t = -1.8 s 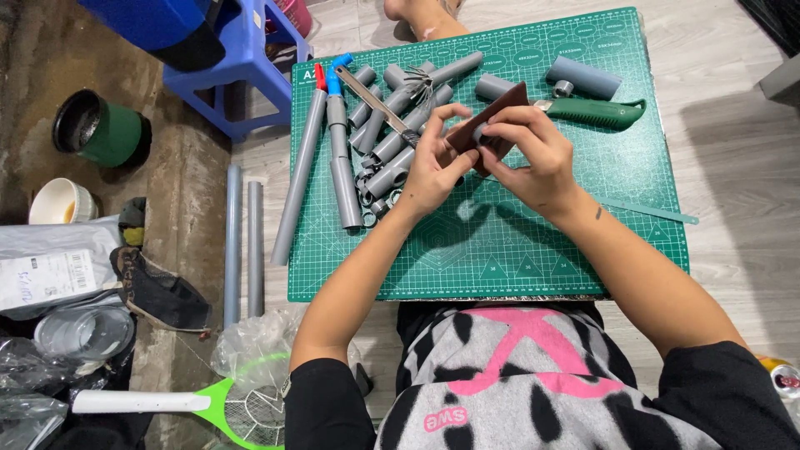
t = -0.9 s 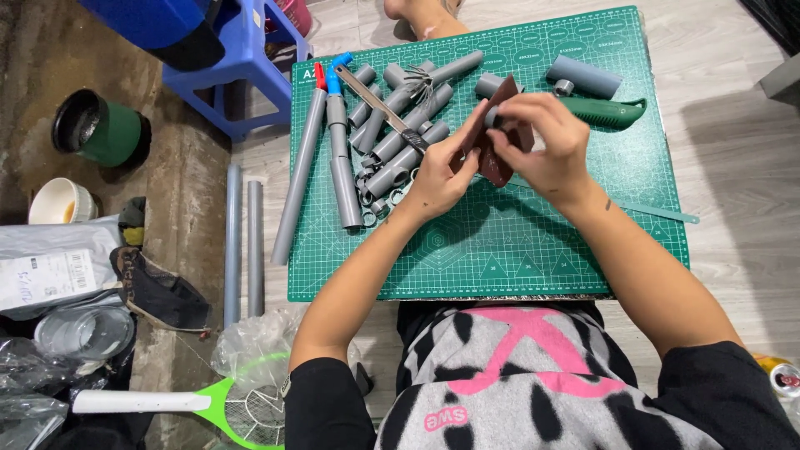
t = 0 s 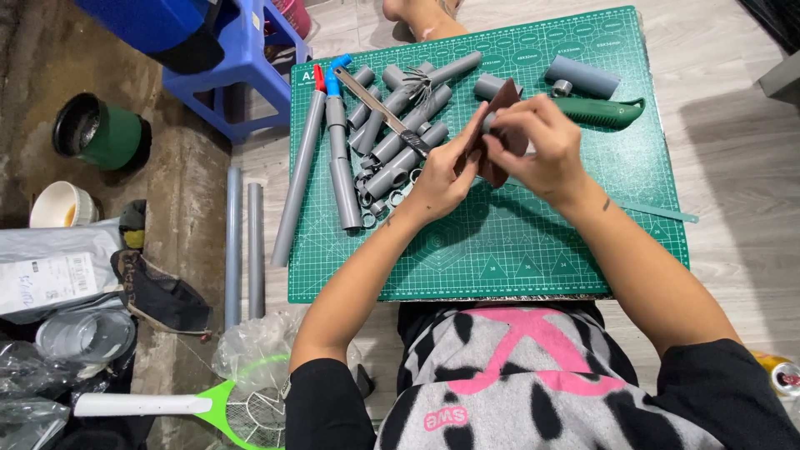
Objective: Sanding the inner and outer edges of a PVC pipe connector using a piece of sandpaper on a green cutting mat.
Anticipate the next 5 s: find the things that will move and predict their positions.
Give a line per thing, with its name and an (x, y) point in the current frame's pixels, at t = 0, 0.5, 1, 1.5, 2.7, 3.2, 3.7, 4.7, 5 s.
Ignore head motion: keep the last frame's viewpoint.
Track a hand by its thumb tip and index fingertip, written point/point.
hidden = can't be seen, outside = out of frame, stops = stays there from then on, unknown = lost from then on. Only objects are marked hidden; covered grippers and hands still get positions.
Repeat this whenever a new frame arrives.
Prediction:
small grey PVC ring connector: (491, 122) (504, 109) (497, 112) (490, 119) (497, 111) (503, 107) (493, 113) (487, 121) (503, 104)
right hand: (488, 129)/(494, 122) (504, 115)/(508, 108) (497, 118)/(499, 111) (488, 128)/(491, 121) (499, 124)/(500, 109) (503, 123)/(503, 107) (501, 121)/(499, 105) (492, 127)/(493, 113) (506, 121)/(509, 99)

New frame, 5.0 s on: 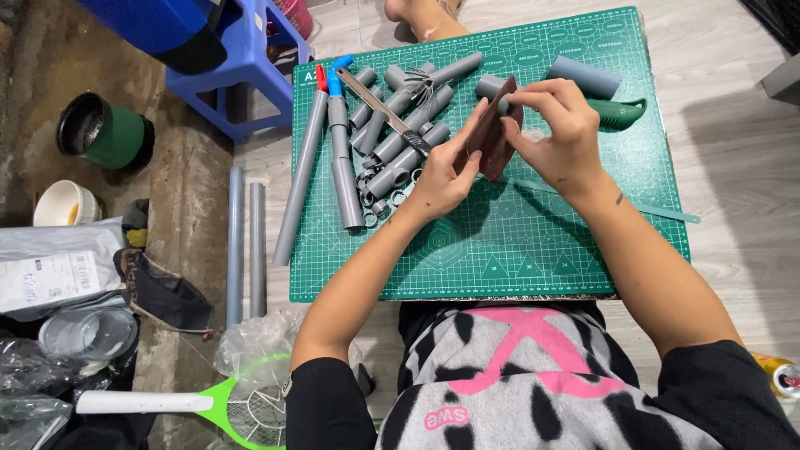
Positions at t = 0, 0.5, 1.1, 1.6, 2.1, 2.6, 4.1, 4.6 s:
small grey PVC ring connector: (506, 105) (500, 113) (484, 130) (483, 131) (480, 134) (483, 131) (475, 139) (474, 139)
right hand: (508, 122)/(511, 100) (503, 118)/(505, 103) (487, 134)/(486, 123) (484, 138)/(486, 126) (481, 139)/(483, 127) (486, 138)/(486, 123) (482, 146)/(477, 135) (479, 147)/(476, 136)

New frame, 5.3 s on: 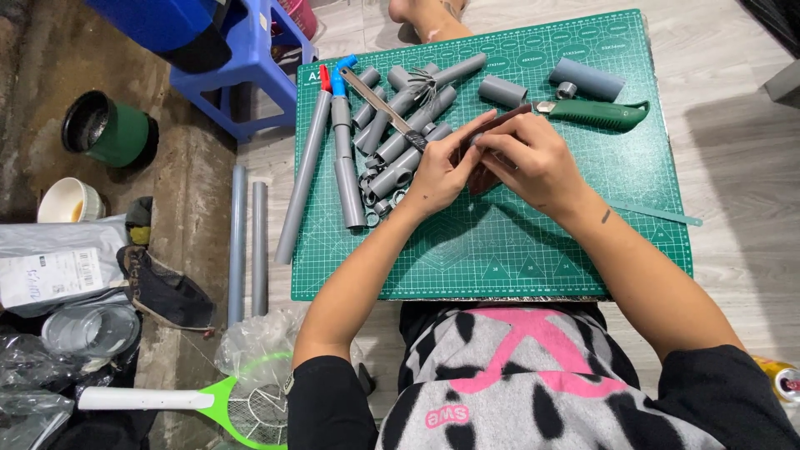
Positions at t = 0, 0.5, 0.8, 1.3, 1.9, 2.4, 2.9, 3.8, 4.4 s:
small grey PVC ring connector: (476, 140) (479, 138) (497, 122) (484, 137) (485, 134) (486, 132) (509, 117) (492, 132) (496, 133)
left hand: (478, 144)/(495, 108) (482, 144)/(488, 111) (482, 145)/(484, 112) (475, 158)/(489, 112) (470, 154)/(487, 110) (471, 155)/(486, 110) (470, 147)/(481, 98) (481, 153)/(493, 108) (480, 151)/(494, 106)
right hand: (482, 150)/(479, 138) (484, 145)/(481, 135) (497, 130)/(499, 117) (486, 142)/(486, 129) (488, 140)/(488, 128) (488, 138)/(487, 125) (507, 119)/(509, 107) (492, 134)/(495, 126) (498, 138)/(502, 131)

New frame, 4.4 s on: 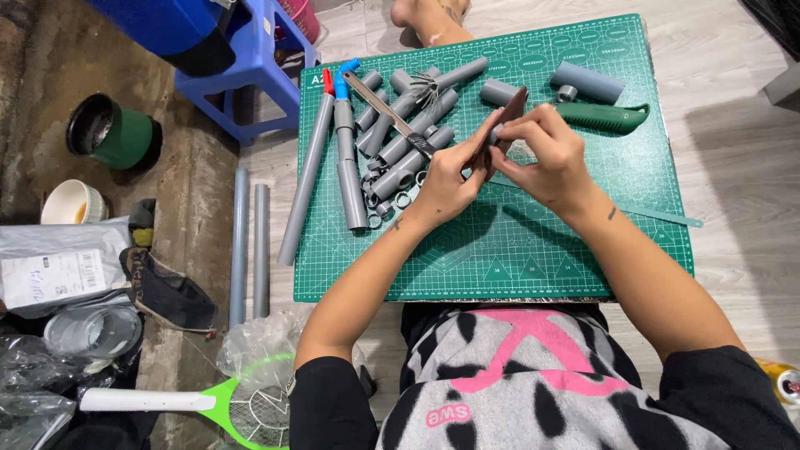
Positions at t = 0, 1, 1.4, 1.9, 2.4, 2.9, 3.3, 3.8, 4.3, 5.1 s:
reddish-brown sandpaper: (495, 126) (498, 135) (497, 135) (499, 138) (505, 138) (497, 133) (493, 147) (489, 150) (480, 140) (499, 113)
small grey PVC ring connector: (496, 135) (512, 120) (508, 123) (516, 114) (522, 108) (489, 136) (484, 137) (486, 139) (489, 135) (480, 129)
left hand: (481, 153)/(494, 109) (479, 156)/(499, 113) (478, 155)/(496, 112) (477, 165)/(498, 117) (481, 168)/(503, 116) (485, 153)/(488, 108) (484, 145)/(488, 109) (490, 147)/(487, 108) (487, 140)/(466, 120) (485, 145)/(477, 118)
right hand: (499, 140)/(502, 133) (511, 122)/(517, 117) (507, 124)/(511, 119) (515, 122)/(523, 106) (518, 118)/(529, 102) (493, 139)/(495, 129) (489, 142)/(486, 129) (496, 134)/(490, 117) (498, 132)/(489, 122) (514, 131)/(506, 89)

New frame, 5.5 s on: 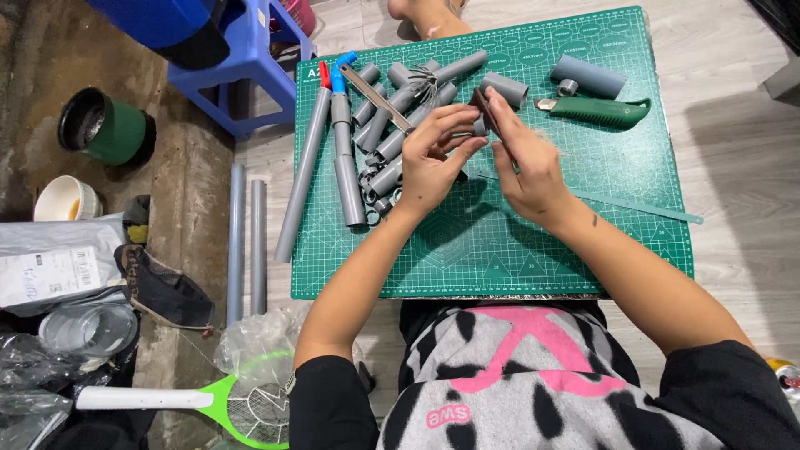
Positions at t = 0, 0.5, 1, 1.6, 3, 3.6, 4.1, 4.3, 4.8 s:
reddish-brown sandpaper: (490, 121) (483, 131) (486, 127) (487, 128) (485, 129) (477, 136) stops
small grey PVC ring connector: (480, 125) (473, 118) (479, 126) (481, 123) (478, 123) (458, 107) (458, 106) (462, 112) (463, 113)
left hand: (483, 136)/(476, 108) (477, 133)/(466, 105) (479, 139)/(471, 108) (480, 134)/(474, 107) (478, 133)/(474, 109) (461, 117)/(451, 91) (459, 118)/(450, 93) (463, 125)/(454, 96) (465, 125)/(457, 101)
right hand: (496, 139)/(491, 96) (484, 149)/(480, 103) (492, 145)/(481, 97) (491, 147)/(484, 96) (493, 147)/(482, 98) (488, 153)/(470, 105) stops

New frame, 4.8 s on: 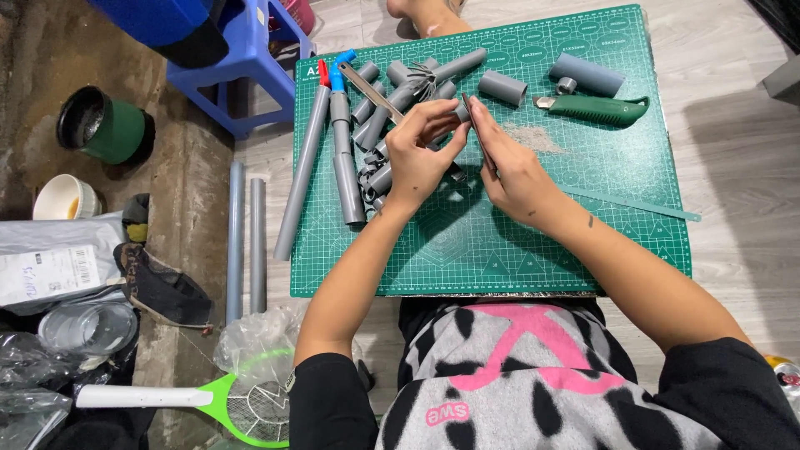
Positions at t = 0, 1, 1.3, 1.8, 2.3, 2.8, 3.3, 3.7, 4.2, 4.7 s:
reddish-brown sandpaper: (479, 135) (481, 136) (480, 136) (478, 135) (494, 106) (489, 115) (477, 120) (490, 108) stops
small grey PVC ring connector: (462, 111) (470, 119) (469, 121) (466, 116) (477, 131) (458, 109) (464, 121) (465, 127) (434, 135) (428, 121)
left hand: (465, 124)/(456, 99) (472, 131)/(464, 108) (472, 133)/(464, 110) (471, 127)/(461, 106) (481, 151)/(479, 122) (451, 126)/(452, 97) (454, 124)/(459, 111) (462, 136)/(464, 118) (447, 128)/(444, 109) (408, 87)/(404, 133)
right hand: (489, 151)/(472, 104) (493, 152)/(476, 104) (493, 153)/(476, 105) (493, 153)/(474, 104) (504, 136)/(499, 79) (502, 150)/(498, 93) (492, 138)/(473, 105) (493, 144)/(465, 118) (503, 138)/(483, 108) (506, 127)/(481, 113)

